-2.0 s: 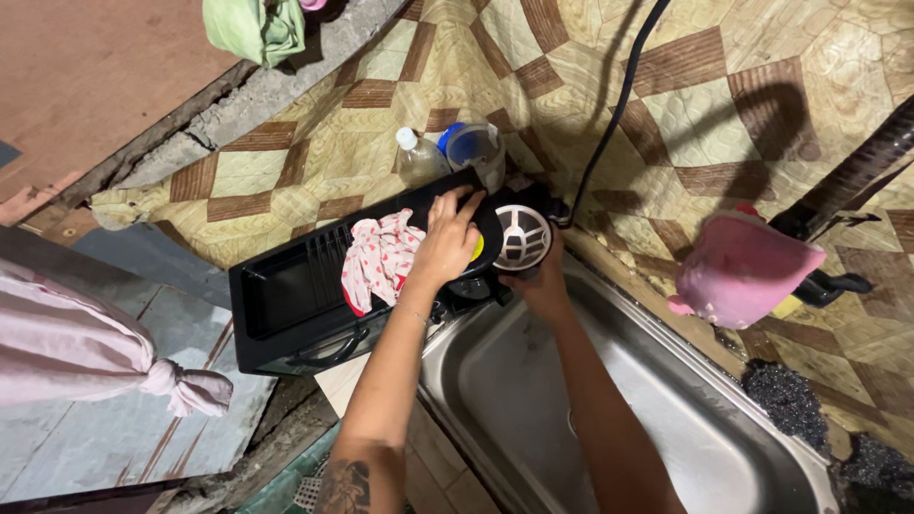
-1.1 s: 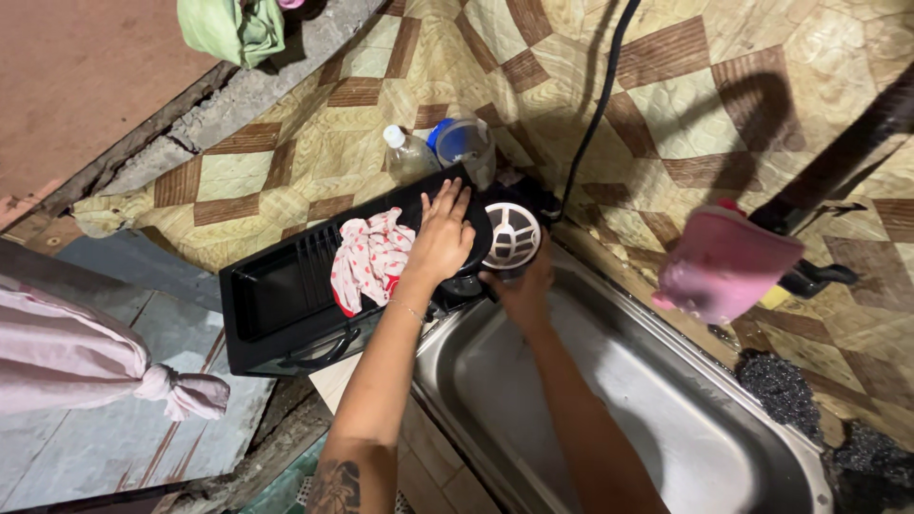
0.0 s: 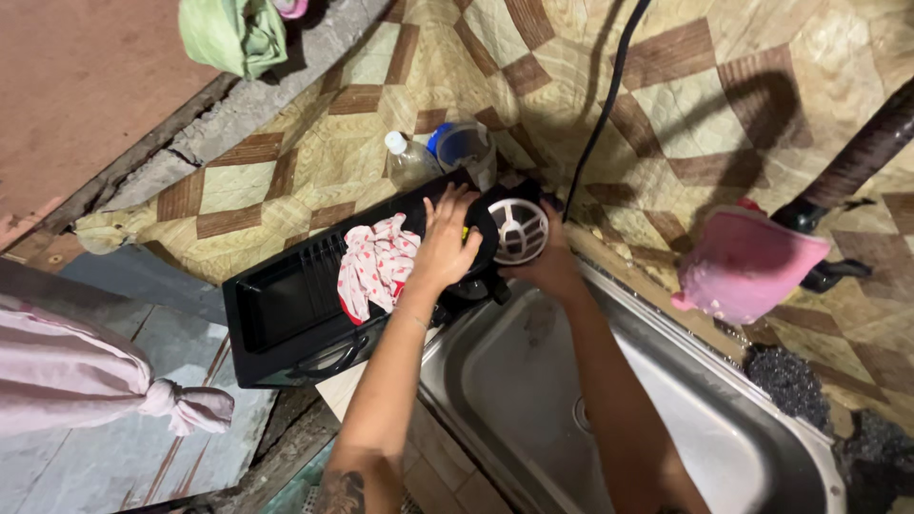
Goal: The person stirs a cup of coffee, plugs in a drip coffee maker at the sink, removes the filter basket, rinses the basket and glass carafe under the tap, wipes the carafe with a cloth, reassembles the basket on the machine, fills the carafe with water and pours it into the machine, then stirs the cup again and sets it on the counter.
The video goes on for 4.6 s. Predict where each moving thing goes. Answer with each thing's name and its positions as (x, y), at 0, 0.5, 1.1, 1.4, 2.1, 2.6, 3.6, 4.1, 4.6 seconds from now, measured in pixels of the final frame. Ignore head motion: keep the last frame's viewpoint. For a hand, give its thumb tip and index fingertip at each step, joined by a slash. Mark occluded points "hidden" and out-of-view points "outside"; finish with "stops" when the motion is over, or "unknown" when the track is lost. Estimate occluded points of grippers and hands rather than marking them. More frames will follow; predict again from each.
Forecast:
black filter basket with white mesh insert: (517, 231) (515, 198) (502, 230) (507, 236) (504, 242) hidden hidden hidden hidden
glass carafe with black lid and handle: (471, 290) (471, 290) (471, 290) (471, 290) (471, 290) (471, 290) (488, 271) (509, 266) (507, 277)
left hand: (478, 234)/(475, 195) (466, 243)/(470, 201) (473, 240)/(462, 203) (447, 293)/(450, 226) (452, 291)/(455, 238) (449, 279)/(449, 220) (471, 276)/(452, 208) (477, 259)/(455, 198) (478, 251)/(450, 199)
right hand: (503, 275)/(540, 203) (536, 228)/(553, 184) (540, 209)/(545, 195) (503, 281)/(533, 210) (478, 278)/(530, 219) (464, 302)/(506, 250) (501, 280)/(525, 260) (523, 270)/(518, 270) (538, 283)/(538, 293)

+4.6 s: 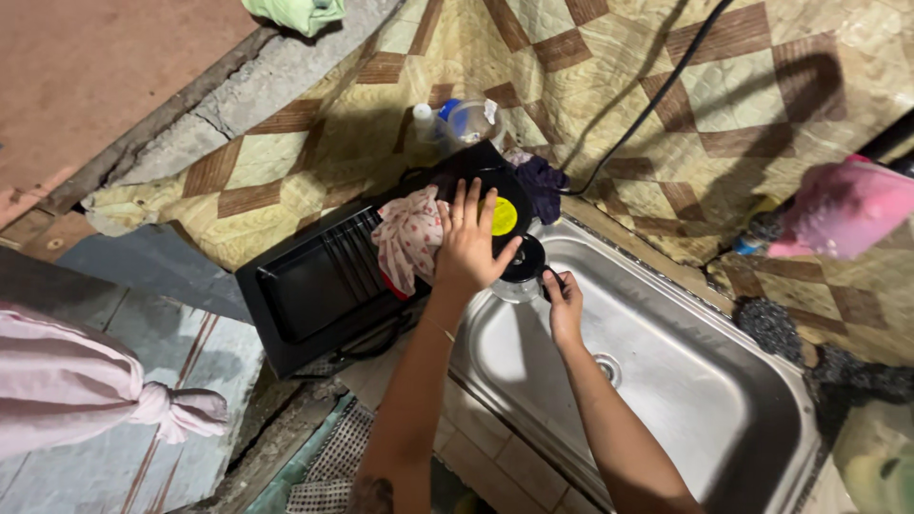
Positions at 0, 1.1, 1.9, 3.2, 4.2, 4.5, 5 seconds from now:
glass carafe with black lid and handle: (521, 268) (686, 321) (708, 326) (677, 332) (671, 338) (671, 337) (678, 340)
left hand: (518, 240)/(490, 189) (881, 296)/(908, 228) (706, 309)/(674, 276) (706, 352)/(707, 333) (786, 404)/(775, 339) (785, 402)/(772, 336) (781, 398)/(765, 333)
right hand: (549, 274)/(548, 283) (714, 350)/(714, 353) (727, 327)/(724, 331) (678, 359)/(685, 355) (711, 357)/(690, 334) (710, 358)/(694, 335) (716, 347)/(700, 346)

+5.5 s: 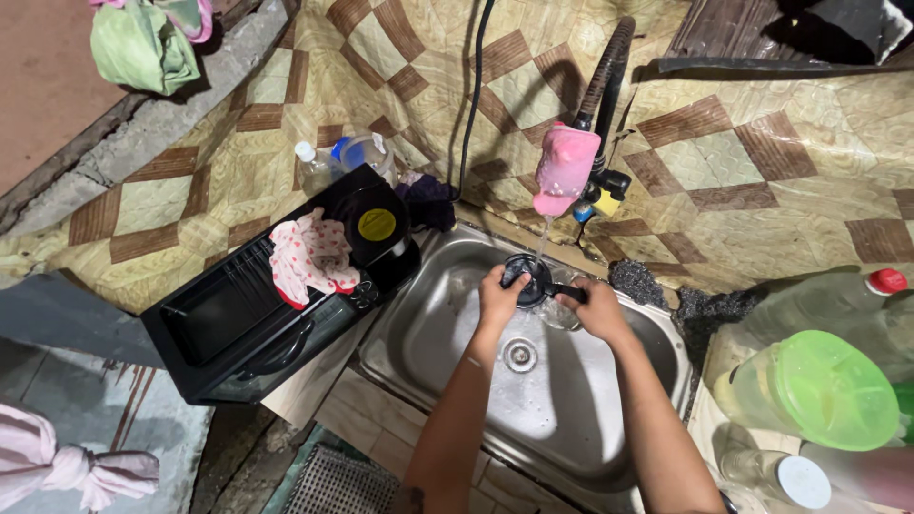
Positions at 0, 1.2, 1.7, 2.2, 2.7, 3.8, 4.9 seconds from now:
glass carafe with black lid and handle: (550, 293) (546, 286) (542, 276) (533, 268) (535, 286) (559, 296) (635, 299)
left hand: (527, 276)/(515, 271) (515, 305)/(519, 291) (546, 265)/(555, 252) (597, 312)/(572, 260) (598, 325)/(571, 274) (585, 307)/(564, 280) (576, 287)/(566, 277)
right hand: (559, 299)/(573, 301) (553, 331)/(564, 321) (556, 301)/(555, 304) (577, 298)/(564, 288) (576, 300)/(572, 306) (589, 307)/(588, 317) (615, 318)/(621, 320)

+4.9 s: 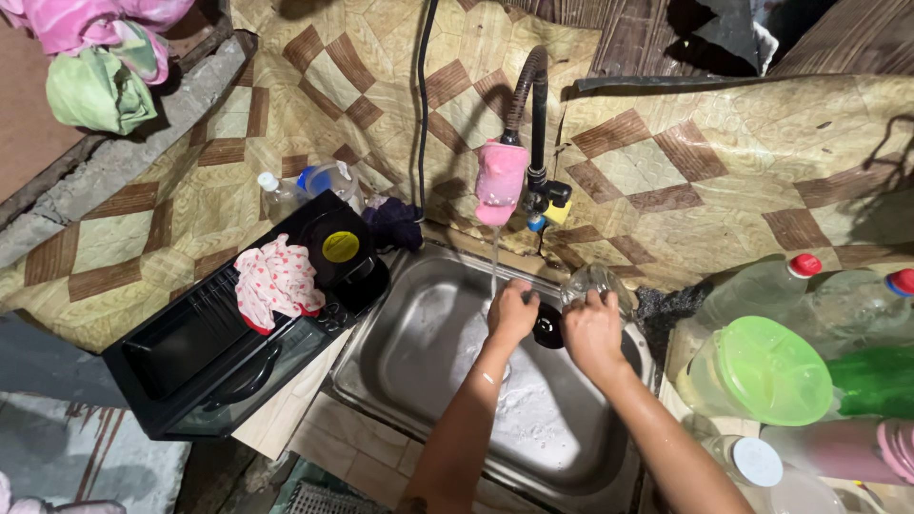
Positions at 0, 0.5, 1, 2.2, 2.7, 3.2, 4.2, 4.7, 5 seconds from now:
glass carafe with black lid and handle: (588, 300) (610, 311) (595, 312) (517, 348) (491, 335) (464, 352) (350, 358) (362, 343) (366, 362)
white cloth with red spots and trim: (276, 281) (276, 281) (276, 281) (276, 281) (276, 281) (276, 281) (264, 259) (321, 298) (343, 337)
left hand: (537, 295)/(528, 287) (594, 242)/(561, 200) (594, 229)/(565, 180) (488, 369)/(461, 336) (497, 385)/(492, 376) (457, 388)/(453, 388) (322, 367)/(325, 381) (336, 357)/(340, 361) (355, 359)/(356, 364)
right hand: (572, 320)/(578, 321) (573, 334)/(576, 329) (545, 339)/(537, 318) (534, 344)/(545, 337) (513, 360)/(509, 366) (451, 408)/(450, 394) (283, 275)/(274, 241) (347, 315)/(343, 287) (367, 358)/(362, 336)

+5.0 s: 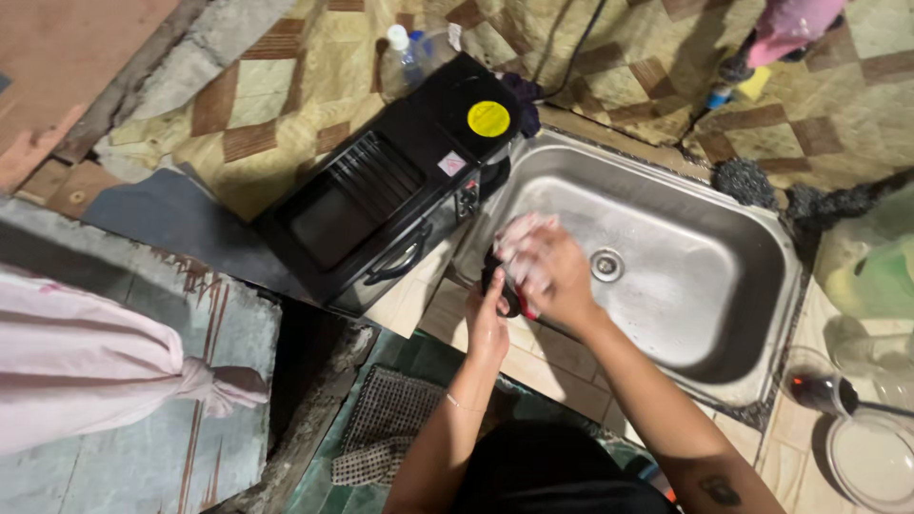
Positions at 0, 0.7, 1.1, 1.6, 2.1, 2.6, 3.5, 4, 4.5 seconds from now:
glass carafe with black lid and handle: (510, 280) (542, 264) (519, 236) (526, 239) (521, 282) (529, 309) (528, 266) (516, 237) (545, 254)
white cloth with red spots and trim: (524, 253) (544, 277) (558, 268) (542, 253) (527, 269) (562, 278) (582, 273) (541, 229) (593, 248)
left hand: (497, 276)/(496, 281) (518, 277)/(506, 266) (522, 267)/(502, 255) (474, 261)/(484, 255) (494, 273)/(491, 294) (478, 251)/(492, 252) (465, 233)/(482, 244) (476, 240)/(492, 233) (485, 260)/(502, 279)
right hand: (530, 277)/(527, 252) (544, 239)/(524, 241) (559, 234)/(538, 231) (517, 290)/(519, 256) (519, 240)/(522, 231) (557, 263)/(510, 250) (586, 230)/(568, 221) (518, 262)/(526, 219) (607, 230)/(605, 219)

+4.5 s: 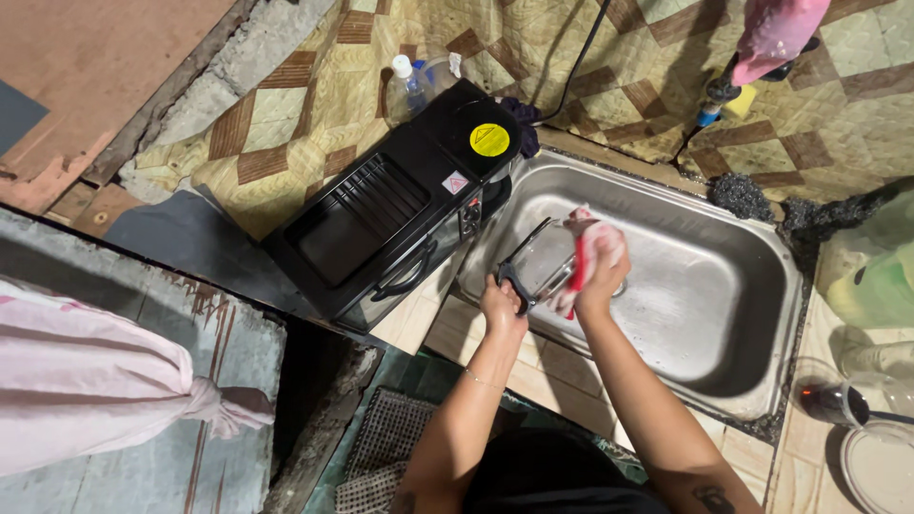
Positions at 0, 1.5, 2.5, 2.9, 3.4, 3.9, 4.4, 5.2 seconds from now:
glass carafe with black lid and handle: (544, 266) (475, 297) (589, 310) (682, 343) (719, 350) (775, 362) (803, 374) (779, 405)
white cloth with red spots and trim: (590, 257) (419, 209) (411, 214) stops
left hand: (487, 274)/(503, 292) (427, 319)/(449, 328) (544, 321)/(548, 347) (622, 353)/(625, 379) (638, 364)/(640, 358) (636, 336)/(666, 333) (799, 398)/(738, 351) (762, 391)/(724, 382)
right hand: (602, 239)/(600, 229) (411, 203)/(407, 175) (621, 287)/(617, 284) (735, 336)/(732, 324) (762, 415)/(776, 374) (818, 433)/(912, 335) (762, 402)/(862, 358) (833, 429)/outside

